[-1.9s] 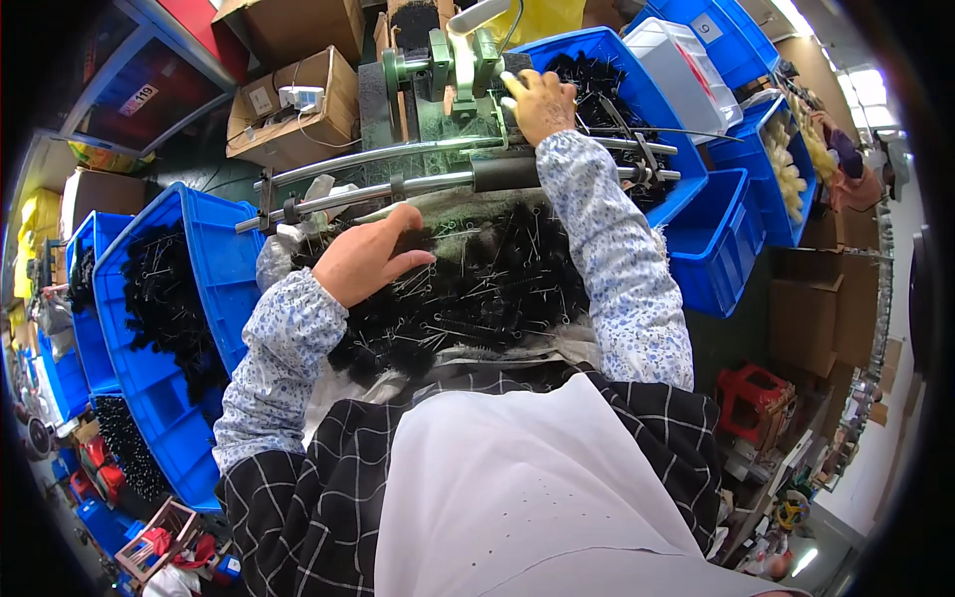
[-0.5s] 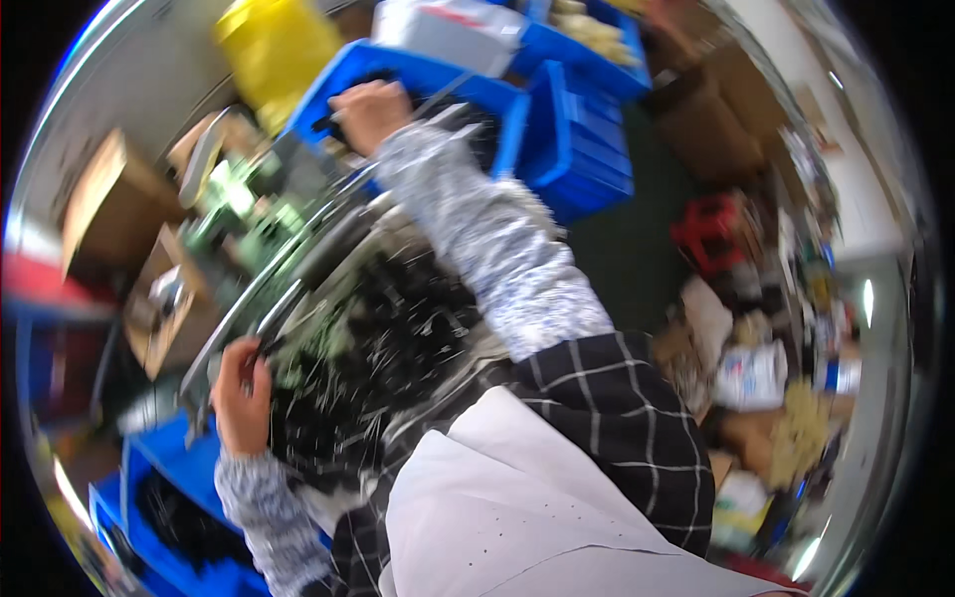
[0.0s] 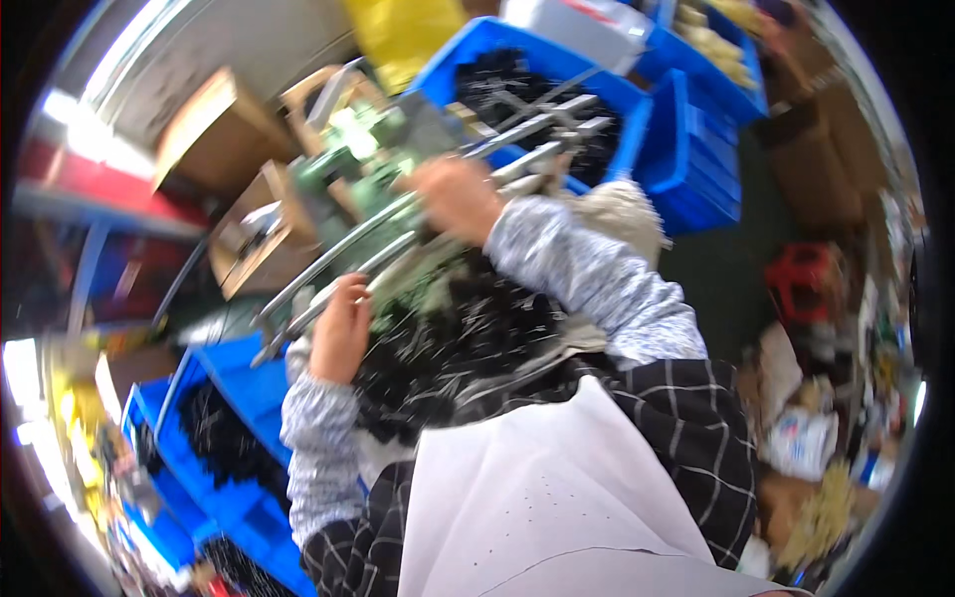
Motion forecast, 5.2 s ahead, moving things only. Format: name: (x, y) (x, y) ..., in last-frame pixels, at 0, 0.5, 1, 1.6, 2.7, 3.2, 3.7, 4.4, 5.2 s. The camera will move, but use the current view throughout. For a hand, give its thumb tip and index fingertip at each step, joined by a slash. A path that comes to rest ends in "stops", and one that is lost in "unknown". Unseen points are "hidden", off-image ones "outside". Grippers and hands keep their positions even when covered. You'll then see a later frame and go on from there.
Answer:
sliding carriage with black grip: (448, 212) (442, 215) (441, 216) (445, 213) (440, 217) (443, 214) (441, 214) (427, 225) (434, 220)
black wire-stem brush: (403, 181) (408, 140) (408, 140) (419, 131) hidden hidden hidden hidden hidden
black wire-stem brush: hidden hidden (355, 327) (340, 338) (353, 303) (414, 143) (411, 142) (408, 142) (423, 127)
black wire-stem brush: hidden hidden hidden hidden hidden hidden hidden (347, 358) (365, 320)
left hand: (365, 306)/(366, 285) (373, 351)/(378, 328) (361, 337)/(360, 311) (347, 348)/(331, 325) (355, 323)/(338, 305) (382, 372)/(371, 340) (386, 376)/(386, 353) (354, 371)/(345, 347) (365, 338)/(355, 317)
right hand: (429, 196)/(411, 187) (423, 140)/(416, 139) (428, 140)/(414, 135) (437, 140)/(437, 126) (476, 84)/(471, 70) (430, 144)/(418, 137) (427, 137)/(414, 131) (425, 146)/(423, 131) (451, 109)/(445, 109)

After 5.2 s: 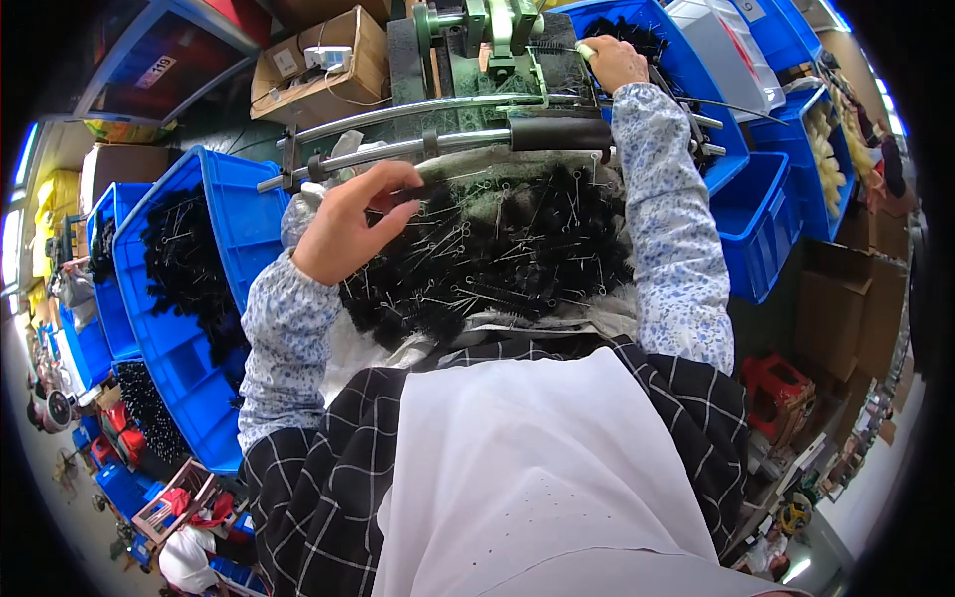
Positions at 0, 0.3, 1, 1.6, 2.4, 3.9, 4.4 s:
black wire-stem brush: (422, 191) (458, 172) (541, 53) (552, 52) (561, 51) hidden hidden
black wire-stem brush: hidden hidden hidden (385, 210) (398, 185) (548, 55) (538, 49)
left hand: (411, 210)/(414, 182) (451, 190)/(452, 163) (387, 264)/(389, 236) (384, 229)/(380, 198) (388, 204)/(386, 174) (375, 284)/(368, 259) (385, 284)/(384, 254)
right hand: (594, 50)/(586, 46) (610, 60)/(607, 42) (561, 59)/(550, 48) (565, 67)/(572, 50) (586, 53)/(586, 46) (566, 59)/(560, 50) (563, 56)/(550, 43)

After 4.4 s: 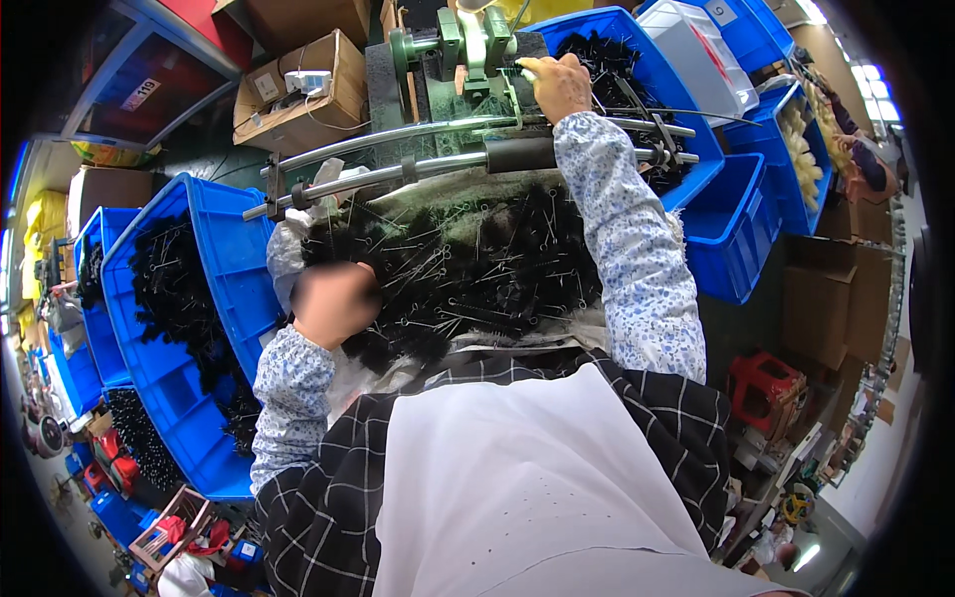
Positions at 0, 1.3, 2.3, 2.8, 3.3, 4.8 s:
sliding carriage with black grip: (524, 154) (550, 150) (526, 156) (530, 154) (467, 160) (530, 155)
black wire-stem brush: (510, 70) (541, 69) hidden hidden hidden hidden
black wire-stem brush: hidden (398, 219) (515, 74) (526, 71) (475, 78) hidden
black wire-stem brush: hidden hidden hidden (324, 242) (368, 217) (519, 73)
left hand: (369, 309)/(367, 280) (379, 238)/(384, 209) (334, 273)/(321, 243) (334, 250)/(321, 229) (362, 231)/(358, 205) (372, 253)/(383, 230)
right hand: (534, 75)/(522, 63) (576, 66)/(568, 60) (533, 77)/(525, 68) (545, 87)/(553, 66) (495, 85)/(501, 79) (537, 80)/(528, 67)

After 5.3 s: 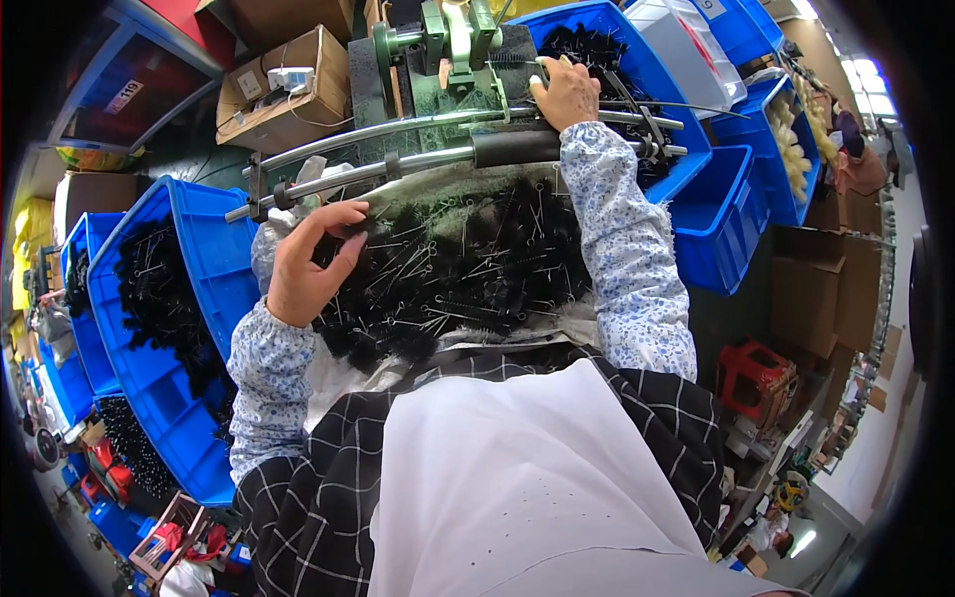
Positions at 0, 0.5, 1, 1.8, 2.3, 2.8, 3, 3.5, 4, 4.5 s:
sliding carriage with black grip: (518, 148) (446, 154) (531, 145) (515, 149) (516, 149) (466, 154) (449, 155) (530, 146) (530, 146) (515, 149)
black wire-stem brush: (518, 64) (458, 72) (526, 63) hidden hidden hidden hidden hidden hidden hidden
black wire-stem brush: (358, 227) (371, 215) (375, 195) (507, 66) (499, 62) (471, 71) (458, 73) (524, 60) hidden hidden
black wire-stem brush: hidden hidden hidden hidden (365, 266) (342, 213) (359, 204) (382, 193) (425, 157) (505, 68)
left hand: (358, 240)/(358, 213) (368, 228)/(365, 204) (357, 211)/(348, 192) (367, 268)/(360, 244) (358, 278)/(361, 257) (345, 223)/(334, 197) (356, 218)/(352, 185) (364, 208)/(356, 189) (398, 209)/(387, 172) (343, 296)/(342, 277)
right hand: (533, 79)/(541, 60) (476, 76)/(482, 71) (562, 60)/(552, 54) (527, 72)/(521, 62) (520, 70)/(513, 53) (492, 78)/(497, 67) (481, 77)/(487, 70) (565, 60)/(558, 56) (460, 147)/(453, 138) (524, 72)/(517, 60)

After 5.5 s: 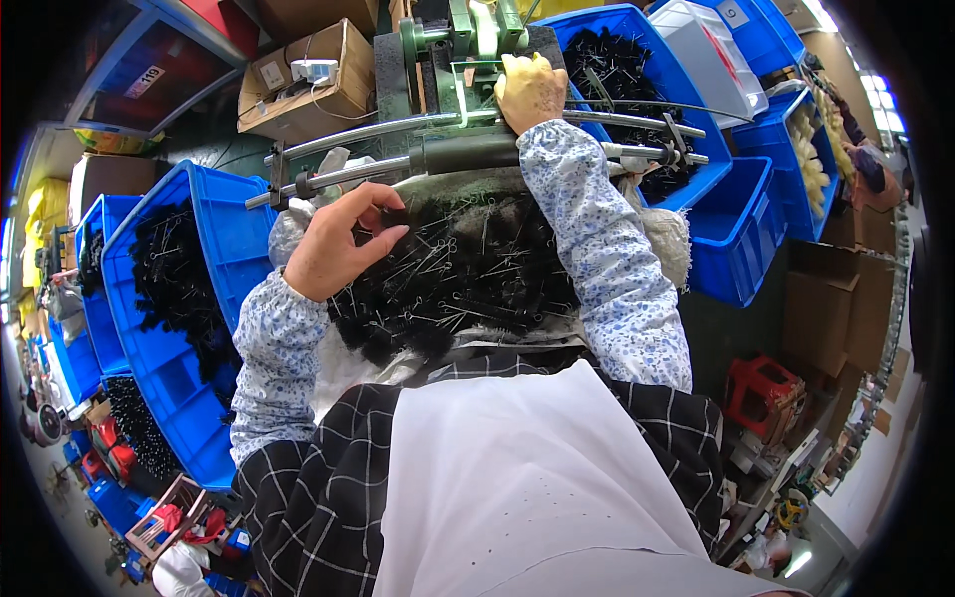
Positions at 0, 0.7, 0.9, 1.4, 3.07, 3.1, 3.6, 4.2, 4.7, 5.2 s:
sliding carriage with black grip: (472, 152) (550, 148) (550, 148) (539, 149) (557, 147) (557, 147) (557, 147) (538, 149) (539, 150) (461, 154)
black wire-stem brush: (482, 70) (620, 37) hidden hidden hidden hidden hidden hidden hidden hidden
black wire-stem brush: (397, 218) (418, 189) (449, 170) (532, 68) (548, 63) (552, 63) hidden hidden hidden hidden
black wire-stem brush: hidden hidden hidden hidden (403, 201) (405, 200) (452, 154) (532, 70) (536, 64) (485, 72)
left hand: (394, 235)/(393, 208) (402, 201)/(398, 179) (439, 192)/(427, 166) (370, 268)/(365, 245) (385, 210)/(382, 188) (388, 210)/(384, 188) (416, 215)/(413, 187) (378, 300)/(386, 269) (379, 290)/(383, 274) (404, 254)/(413, 232)
right hand: (502, 75)/(510, 70) (609, 62)/(617, 45) (478, 175)/(469, 154) (552, 77)/(547, 62) (583, 61)/(577, 57) (589, 63)/(582, 59) (484, 149)/(476, 129) (549, 74)/(546, 66) (554, 77)/(559, 56) (506, 75)/(509, 70)

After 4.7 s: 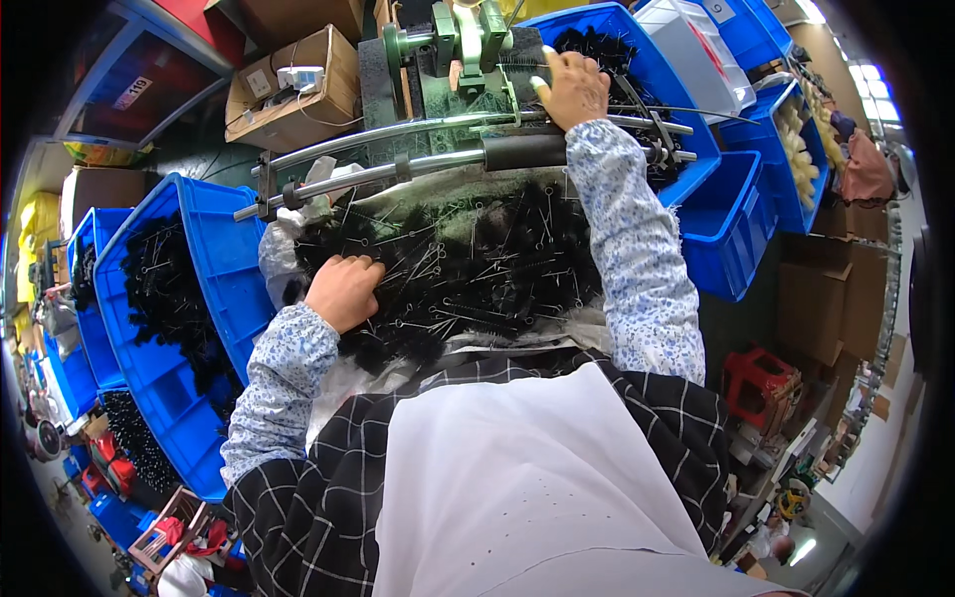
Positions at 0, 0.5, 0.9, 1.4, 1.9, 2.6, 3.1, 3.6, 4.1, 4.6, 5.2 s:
sliding carriage with black grip: (527, 152) (449, 159) (526, 150) (529, 151) (526, 152) (528, 152) (449, 159) (533, 152) (533, 152) (522, 152) (523, 151)
black wire-stem brush: (522, 66) (471, 75) (523, 65) hidden hidden hidden hidden hidden hidden hidden hidden
black wire-stem brush: hidden (405, 254) (388, 229) (441, 201) (520, 72) (519, 62) (468, 76) (536, 65) hidden hidden hidden
black wire-stem brush: hidden hidden hidden hidden hidden (381, 236) (398, 219) (405, 216) (445, 193) (508, 70) (503, 64)
left hand: (370, 297)/(373, 281) (393, 262)/(402, 240) (367, 253)/(373, 227) (435, 236)/(444, 165) (396, 302)/(407, 264) (367, 245)/(386, 221) (385, 234)/(402, 202) (388, 228)/(397, 196) (435, 212)/(440, 183) (380, 312)/(382, 293) (368, 298)/(374, 288)
right hand: (540, 79)/(545, 57) (491, 78)/(495, 73) (542, 74)/(547, 64) (542, 109)/(543, 85) (541, 78)/(536, 65) (542, 81)/(552, 59) (486, 80)/(492, 69) (567, 66)/(561, 59) (458, 201)/(452, 174) (529, 73)/(520, 62) (521, 72)/(514, 55)

